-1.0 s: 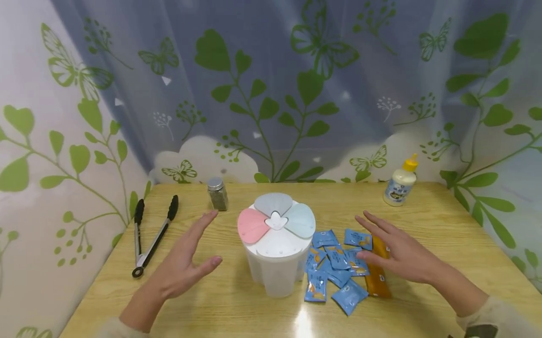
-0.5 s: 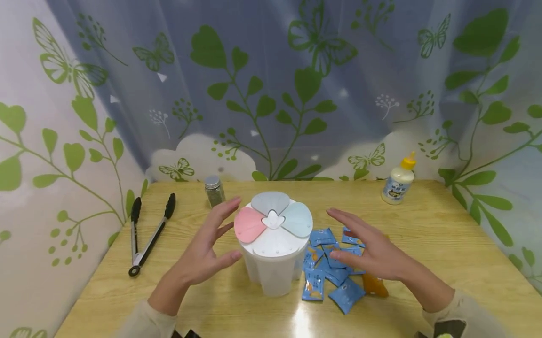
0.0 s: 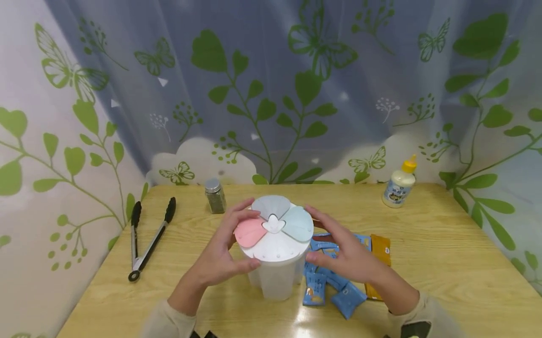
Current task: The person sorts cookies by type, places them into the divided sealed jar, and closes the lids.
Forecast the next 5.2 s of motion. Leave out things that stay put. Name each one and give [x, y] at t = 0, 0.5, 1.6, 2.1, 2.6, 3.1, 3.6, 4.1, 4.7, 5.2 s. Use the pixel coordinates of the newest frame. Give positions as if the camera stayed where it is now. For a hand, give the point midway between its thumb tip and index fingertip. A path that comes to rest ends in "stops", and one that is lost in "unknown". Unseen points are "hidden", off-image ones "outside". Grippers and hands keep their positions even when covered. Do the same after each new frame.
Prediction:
orange cookie packet: [381, 250] [381, 250] [381, 250] [381, 250] [381, 250] [381, 250] [381, 250] [381, 250] [384, 248] [380, 236]
left hand: [263, 234] [263, 234] [255, 219] [255, 219] [255, 218] [252, 213] stops
right hand: [306, 226] [297, 224] [299, 224] [324, 220] [348, 223] [363, 228] [374, 233] [372, 241] [374, 237] [373, 229]

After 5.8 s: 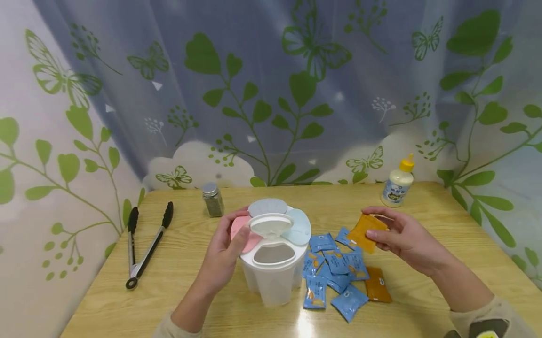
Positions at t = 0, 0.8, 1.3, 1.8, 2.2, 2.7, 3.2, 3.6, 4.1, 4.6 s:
orange cookie packet: [367, 233] [311, 233] [288, 233] [284, 241] hidden hidden hidden hidden hidden hidden
right hand: [360, 221] [311, 221] [295, 222] [294, 231] [294, 234] [311, 230] [337, 229] [355, 229] [358, 248] [366, 261]

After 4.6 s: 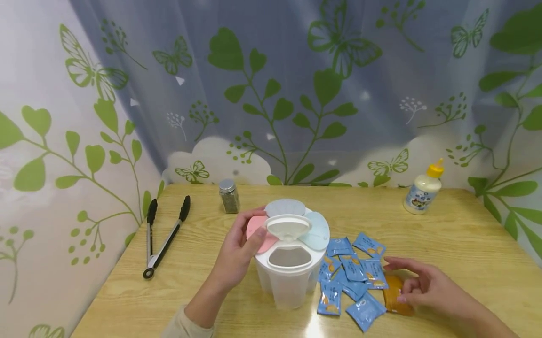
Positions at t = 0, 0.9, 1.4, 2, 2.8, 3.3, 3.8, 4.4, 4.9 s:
orange cookie packet: [397, 294] [400, 297] [396, 287] [385, 271] [358, 248] [315, 240] [287, 245] hidden hidden
right hand: [386, 270] [387, 284] [397, 271] [390, 256] [369, 234] [337, 219] [306, 232] [307, 236] [322, 232]

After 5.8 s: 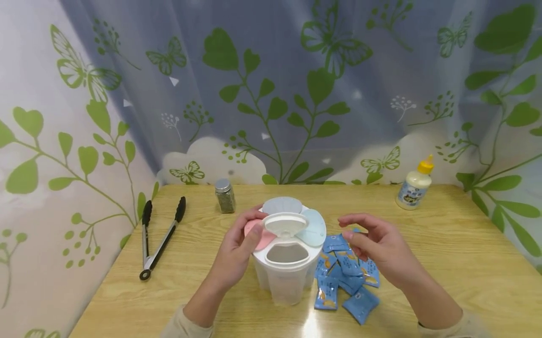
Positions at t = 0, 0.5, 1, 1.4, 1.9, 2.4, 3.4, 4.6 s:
left hand: [265, 218] [268, 222] [272, 231] [272, 230] [263, 224] [254, 215] [273, 224] [268, 220]
right hand: [339, 225] [312, 219] [306, 229] [305, 231] [309, 221] [313, 231] [306, 224] [340, 216]

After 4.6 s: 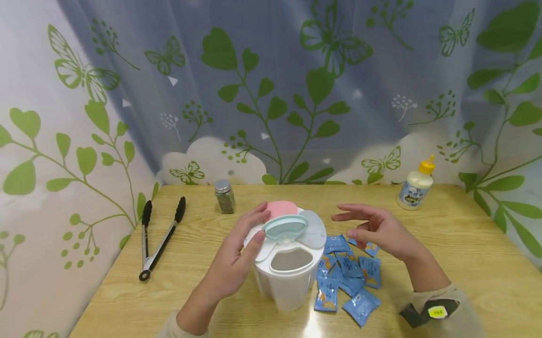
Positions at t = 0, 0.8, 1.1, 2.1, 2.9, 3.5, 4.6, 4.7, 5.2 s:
blue cookie packet: [366, 245] [366, 245] [364, 241] [359, 230] [350, 224] [346, 229] [295, 251] [285, 267] hidden
right hand: [340, 217] [353, 224] [355, 230] [351, 219] [346, 214] [346, 218] [301, 239] [301, 240] [326, 232]

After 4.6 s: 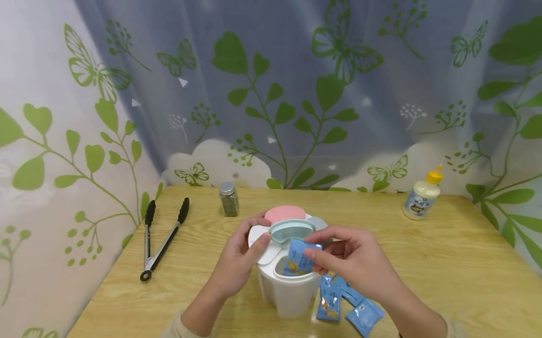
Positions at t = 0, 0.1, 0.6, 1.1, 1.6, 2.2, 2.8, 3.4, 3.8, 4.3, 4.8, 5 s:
blue cookie packet: [302, 257] [291, 273] hidden hidden hidden hidden hidden hidden hidden hidden hidden hidden
blue cookie packet: [340, 252] [340, 252] [340, 252] [340, 252] [340, 252] [340, 251] [341, 249] [345, 243] [346, 245] [350, 246] [357, 241] [344, 239]
right hand: [308, 245] [309, 246] [333, 239] [337, 238] [337, 238] [332, 241] [336, 241] [342, 232] [344, 234] [348, 235] [359, 230] [351, 231]

